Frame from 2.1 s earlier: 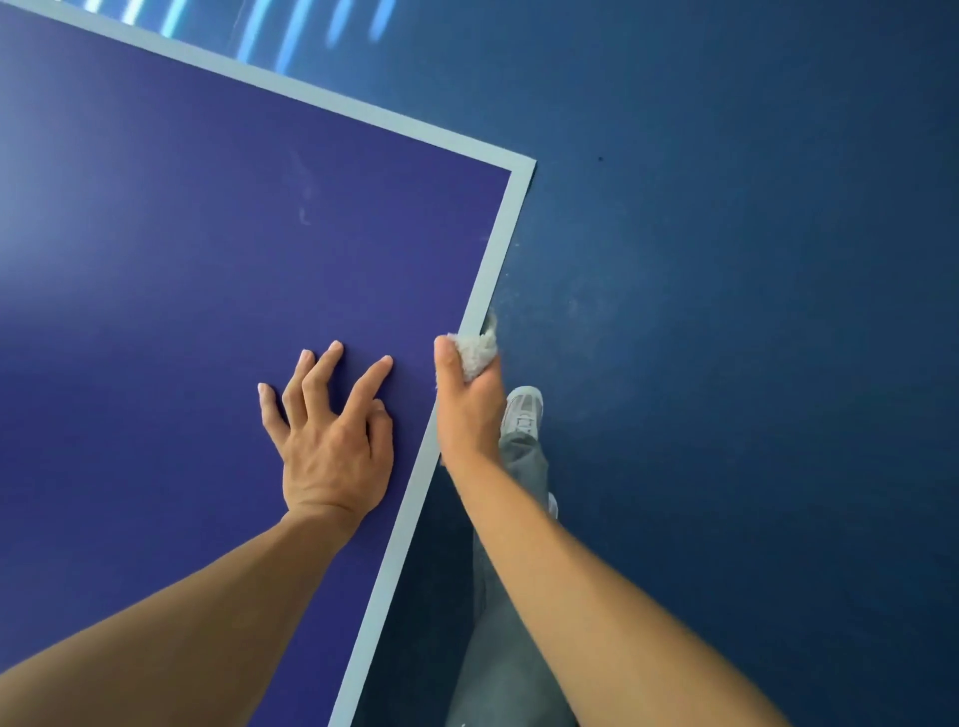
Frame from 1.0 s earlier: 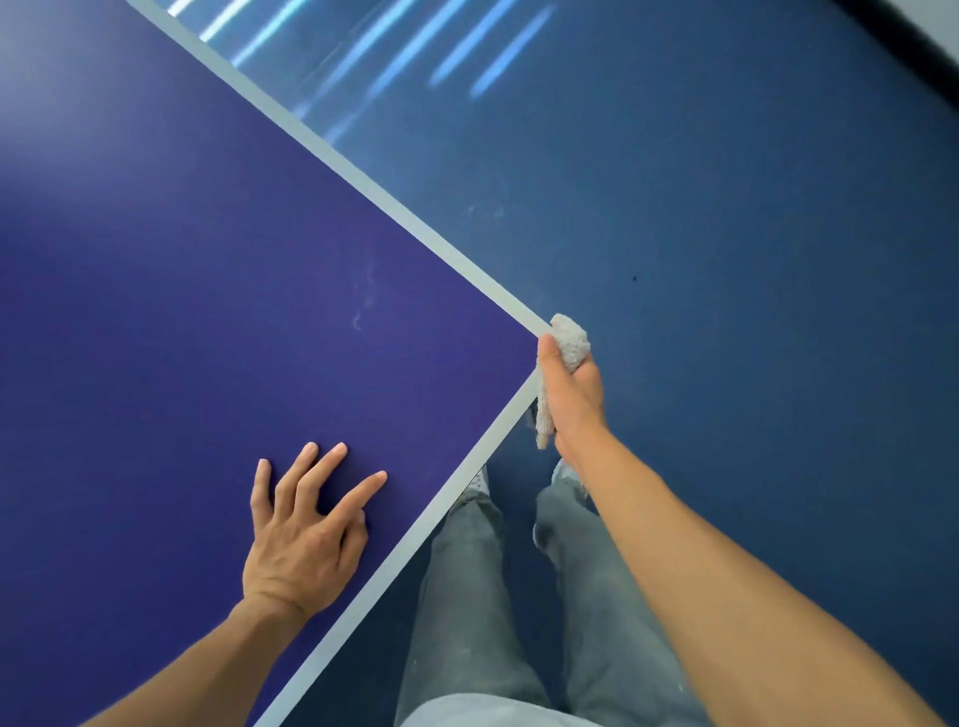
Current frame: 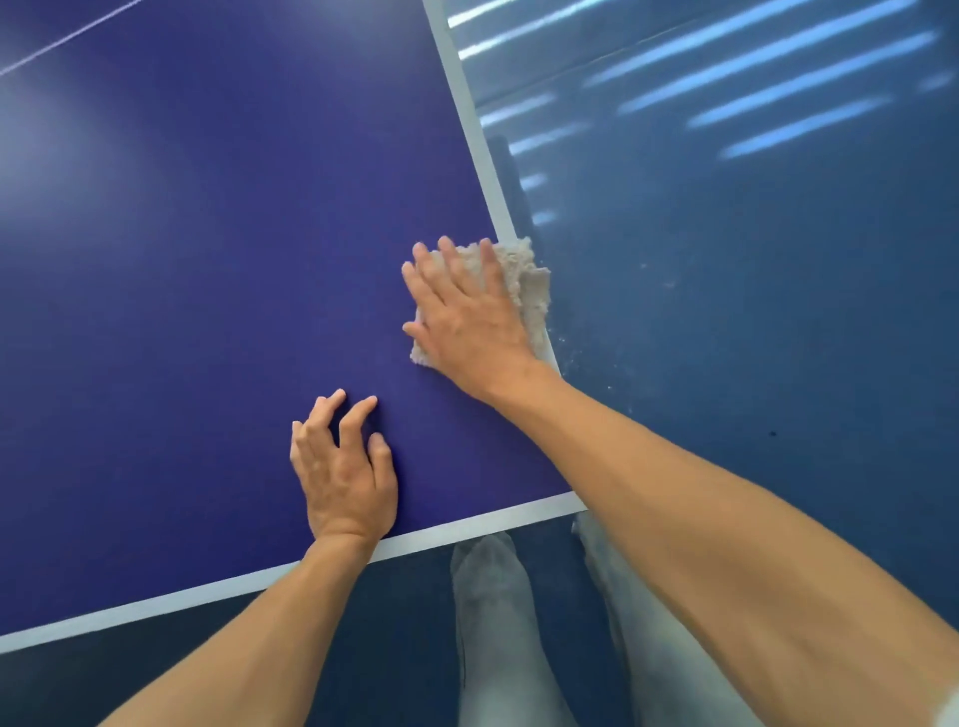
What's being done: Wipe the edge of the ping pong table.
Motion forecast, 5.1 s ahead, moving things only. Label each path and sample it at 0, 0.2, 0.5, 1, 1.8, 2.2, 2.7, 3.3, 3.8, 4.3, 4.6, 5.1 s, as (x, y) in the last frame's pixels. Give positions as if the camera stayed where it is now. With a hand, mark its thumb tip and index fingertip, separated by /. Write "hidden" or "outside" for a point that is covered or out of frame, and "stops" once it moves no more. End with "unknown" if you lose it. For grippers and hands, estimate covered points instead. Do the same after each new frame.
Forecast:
light gray rag: (482, 297) (500, 326) (550, 415) (547, 385) (517, 278) (464, 124) (438, 43) outside outside outside outside outside
left hand: (368, 436)/(362, 402) (371, 435)/(362, 402) (371, 436)/(362, 402) (371, 436)/(361, 404) (368, 425)/(359, 395) (359, 410)/(345, 390) (393, 89)/(380, 69) outside outside outside stops
right hand: (419, 322)/(426, 267) (462, 329)/(505, 267) (539, 399)/(580, 356) (542, 354)/(551, 354) (490, 256)/(527, 247) (442, 94)/(466, 109) (409, 8)/(441, 33) outside outside outside outside outside

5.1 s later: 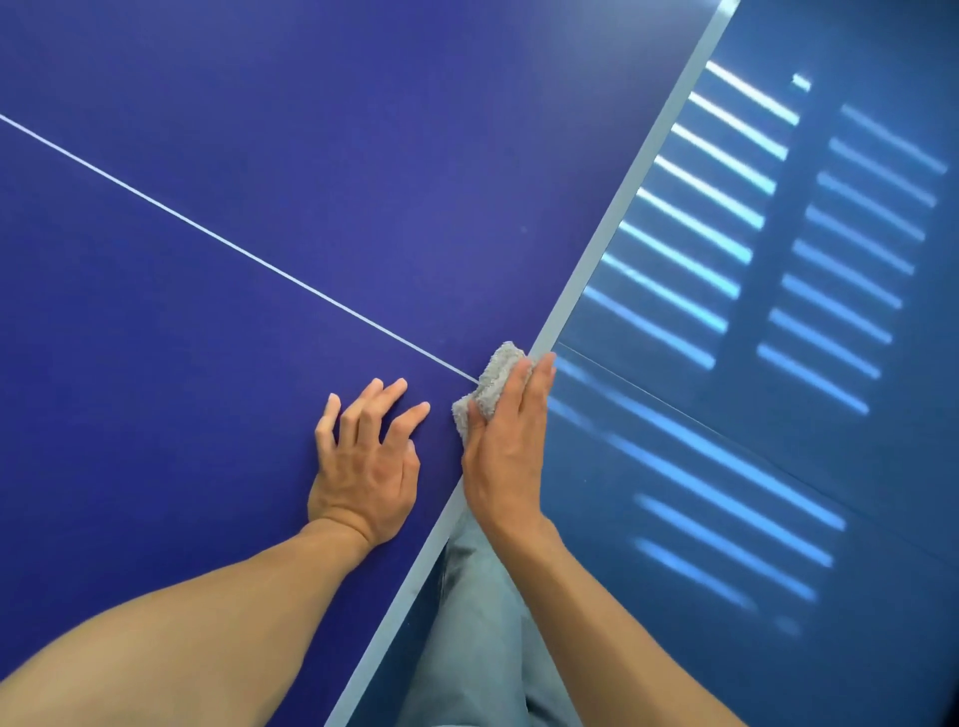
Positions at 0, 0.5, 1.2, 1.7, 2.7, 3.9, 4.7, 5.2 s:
light gray rag: (491, 390) (440, 320) (569, 282) (627, 168) (671, 94) outside outside outside
left hand: (402, 441)/(412, 403) (402, 447)/(408, 412) (403, 435)/(407, 406) (522, 216)/(515, 187) (619, 22)/(625, 1) (619, 27)/(626, 2) outside outside
right hand: (478, 401)/(528, 360) (380, 332)/(398, 274) (556, 263)/(589, 263) (620, 138)/(634, 159) (665, 62)/(677, 88) outside outside outside

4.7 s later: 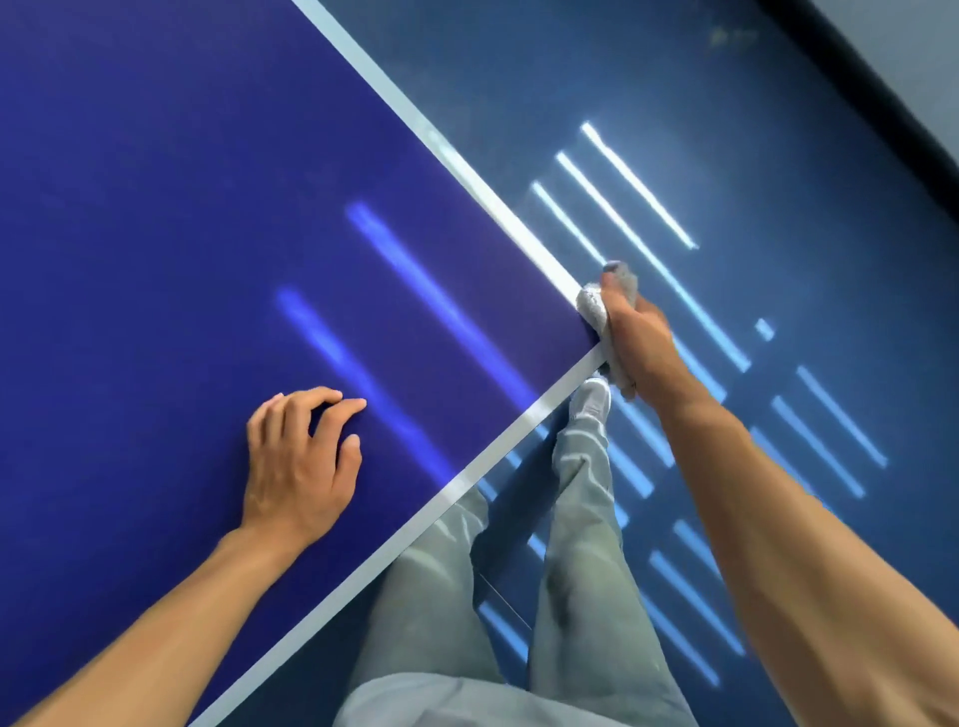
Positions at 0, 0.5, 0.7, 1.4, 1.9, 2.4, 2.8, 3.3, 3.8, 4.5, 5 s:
light gray rag: (610, 307) (558, 259) (556, 253) (562, 274) (467, 159) (382, 93) (419, 116) outside outside outside outside
left hand: (345, 429)/(344, 399) (410, 134)/(382, 99) (414, 122)/(386, 92) (411, 129)/(381, 95) (400, 126)/(378, 98) (399, 139)/(369, 113) (392, 136)/(353, 119) (393, 131)/(357, 117) (263, 3)/(238, 5) outside outside
right hand: (602, 274)/(588, 318) (547, 243)/(537, 267) (550, 233)/(538, 274) (553, 260)/(548, 285) (459, 126)/(433, 162) (359, 35)/(352, 85) (379, 70)/(405, 152) outside outside outside outside

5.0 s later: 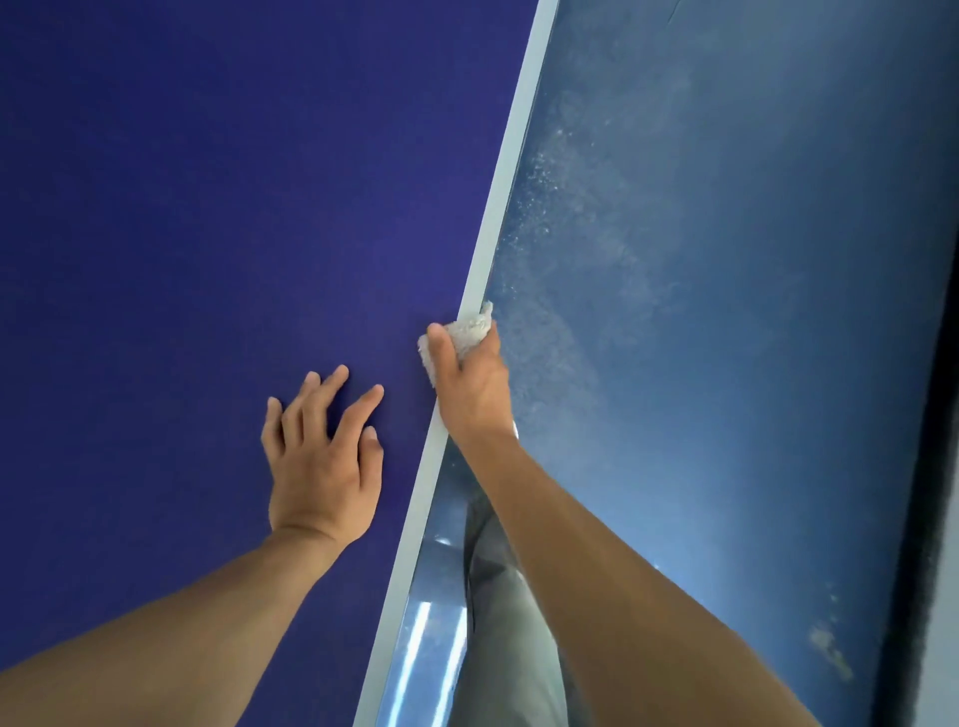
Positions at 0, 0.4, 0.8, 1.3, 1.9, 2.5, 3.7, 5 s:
light gray rag: (456, 342) (460, 318) (505, 158) (499, 184) (528, 76) (544, 1) outside outside
left hand: (361, 428)/(365, 389) (361, 425)/(366, 387) (363, 423)/(366, 388) (355, 372)/(352, 349) outside outside outside outside
right hand: (430, 324)/(471, 320) (426, 309)/(484, 288) (481, 135)/(513, 157) (470, 157)/(501, 170) (507, 38)/(519, 72) outside (528, 6)/outside outside

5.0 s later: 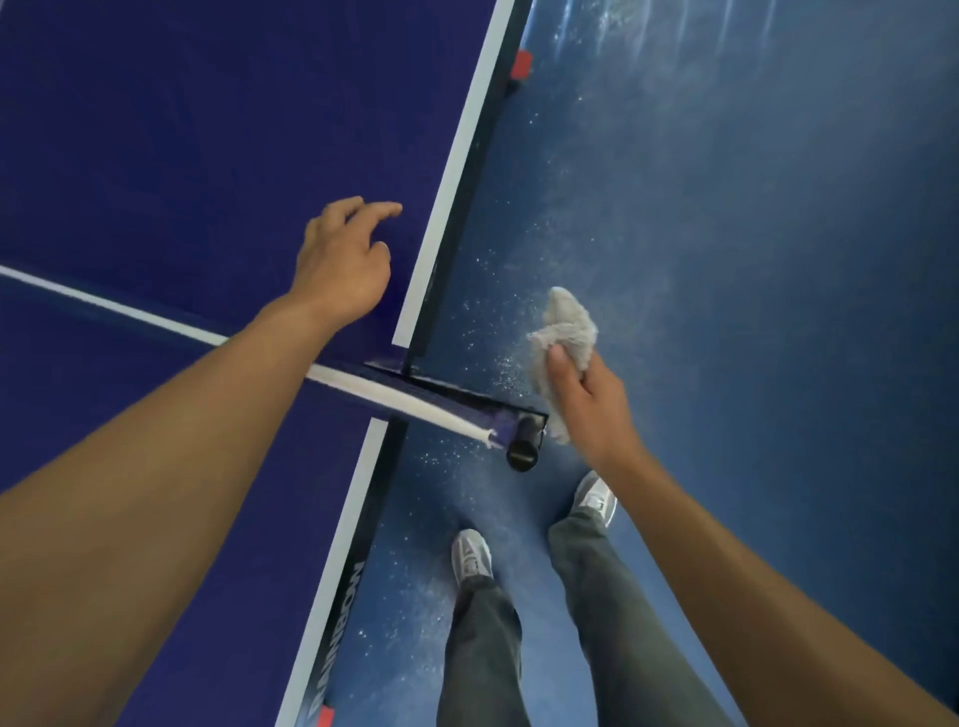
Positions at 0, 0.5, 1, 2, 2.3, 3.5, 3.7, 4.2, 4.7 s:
light gray rag: (565, 342) (423, 310) (429, 278) (482, 109) (496, 56) outside outside outside outside
left hand: (373, 246)/(394, 207) (388, 256)/(388, 203) (395, 254)/(387, 193) (412, 225)/(386, 189) (423, 127)/(408, 117) outside outside outside outside
right hand: (554, 347)/(542, 355) (409, 291)/(423, 300) (411, 262)/(439, 260) (468, 87)/(491, 83) (477, 39)/(489, 48) outside outside outside outside

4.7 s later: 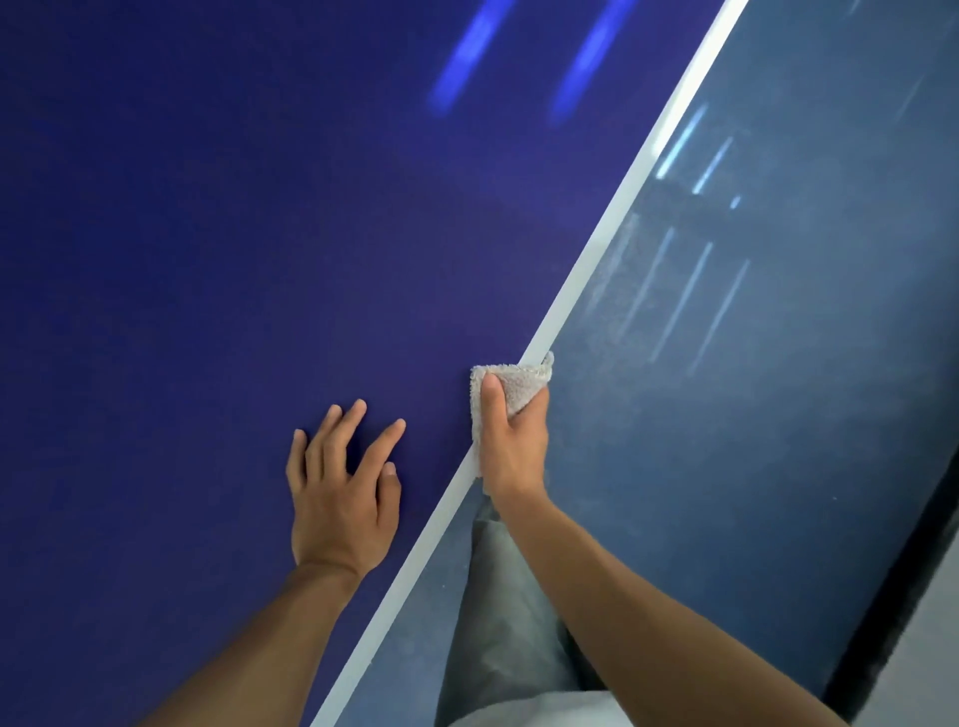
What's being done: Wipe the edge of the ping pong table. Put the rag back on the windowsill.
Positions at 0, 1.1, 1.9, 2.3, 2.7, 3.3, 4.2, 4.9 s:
light gray rag: (508, 393) (652, 125) outside (726, 1) outside outside outside outside
left hand: (379, 457)/(386, 418) (572, 180)/(577, 151) outside outside outside outside outside outside
right hand: (487, 378)/(513, 362) (655, 96)/(650, 117) outside outside outside outside outside outside

